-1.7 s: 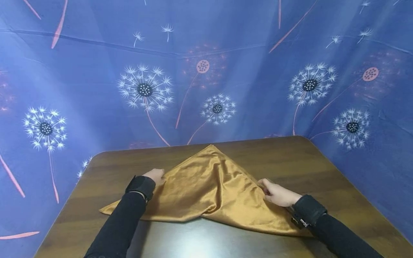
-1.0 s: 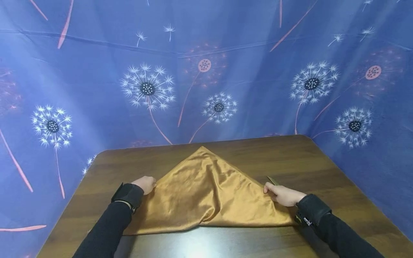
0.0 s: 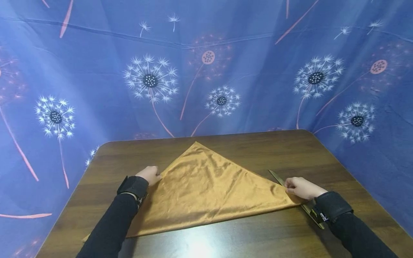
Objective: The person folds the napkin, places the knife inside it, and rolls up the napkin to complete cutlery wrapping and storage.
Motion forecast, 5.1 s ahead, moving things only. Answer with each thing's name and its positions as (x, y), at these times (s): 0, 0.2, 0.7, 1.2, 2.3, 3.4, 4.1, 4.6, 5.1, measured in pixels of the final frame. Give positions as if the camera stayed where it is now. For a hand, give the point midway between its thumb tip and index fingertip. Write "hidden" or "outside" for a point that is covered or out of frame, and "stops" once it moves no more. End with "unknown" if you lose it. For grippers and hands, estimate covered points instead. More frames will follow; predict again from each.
left hand: (162, 180) (164, 179) (164, 179) (179, 174) (185, 168) (182, 160) (196, 191) (211, 221) (202, 226)
right hand: (291, 193) (293, 195) (292, 192) (307, 199) (314, 201) (314, 201) unknown

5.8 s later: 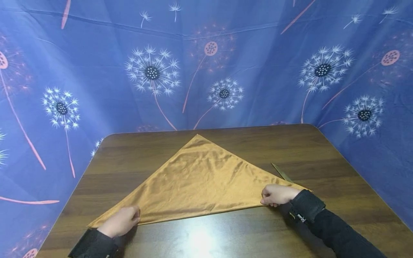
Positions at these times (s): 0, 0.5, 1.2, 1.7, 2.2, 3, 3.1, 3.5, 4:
right hand: (270, 205) (291, 202) (258, 183) (213, 184) (207, 181) (197, 154) (197, 153) (197, 150) (199, 158)

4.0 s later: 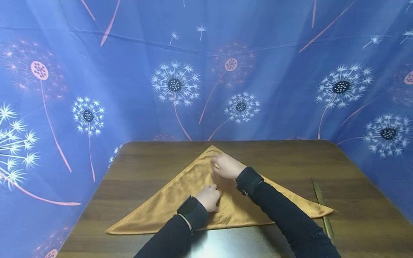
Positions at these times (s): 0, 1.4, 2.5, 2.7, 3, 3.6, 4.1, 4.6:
gold table knife: (323, 209) (323, 209) (327, 206) (327, 206) (327, 206) (336, 212) (336, 195) (269, 176)
left hand: (221, 209) (187, 215) (183, 215) stops
right hand: (216, 168) (267, 206) (338, 226) (338, 225) (344, 224) (352, 225) (349, 208) (285, 190)

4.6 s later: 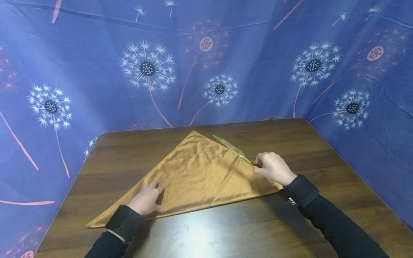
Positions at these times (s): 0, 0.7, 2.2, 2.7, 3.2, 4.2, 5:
gold table knife: (247, 158) (213, 193) (207, 197) stops
left hand: (166, 201) (165, 201) (135, 204) (102, 220) unknown
right hand: (262, 170) (231, 194) (224, 199) (222, 200) (216, 186) (189, 181) (205, 177)

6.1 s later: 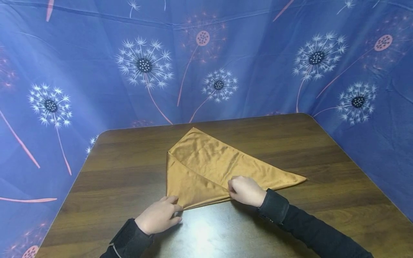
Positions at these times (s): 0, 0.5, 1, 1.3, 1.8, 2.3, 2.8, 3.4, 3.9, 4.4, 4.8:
left hand: (184, 220) (184, 219) (183, 218) (177, 192) (175, 156) (174, 159) (173, 156) (174, 170) (185, 183) (225, 210) (232, 212)

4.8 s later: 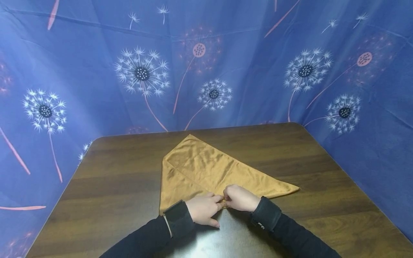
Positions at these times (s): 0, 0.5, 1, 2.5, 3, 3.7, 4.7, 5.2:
left hand: (226, 218) (225, 218) (223, 218) (225, 193) (240, 177) (213, 188) (163, 213) (160, 216)
right hand: (232, 205) (258, 191) (295, 187) (292, 167) (245, 174) (223, 195) (232, 203) (232, 204)

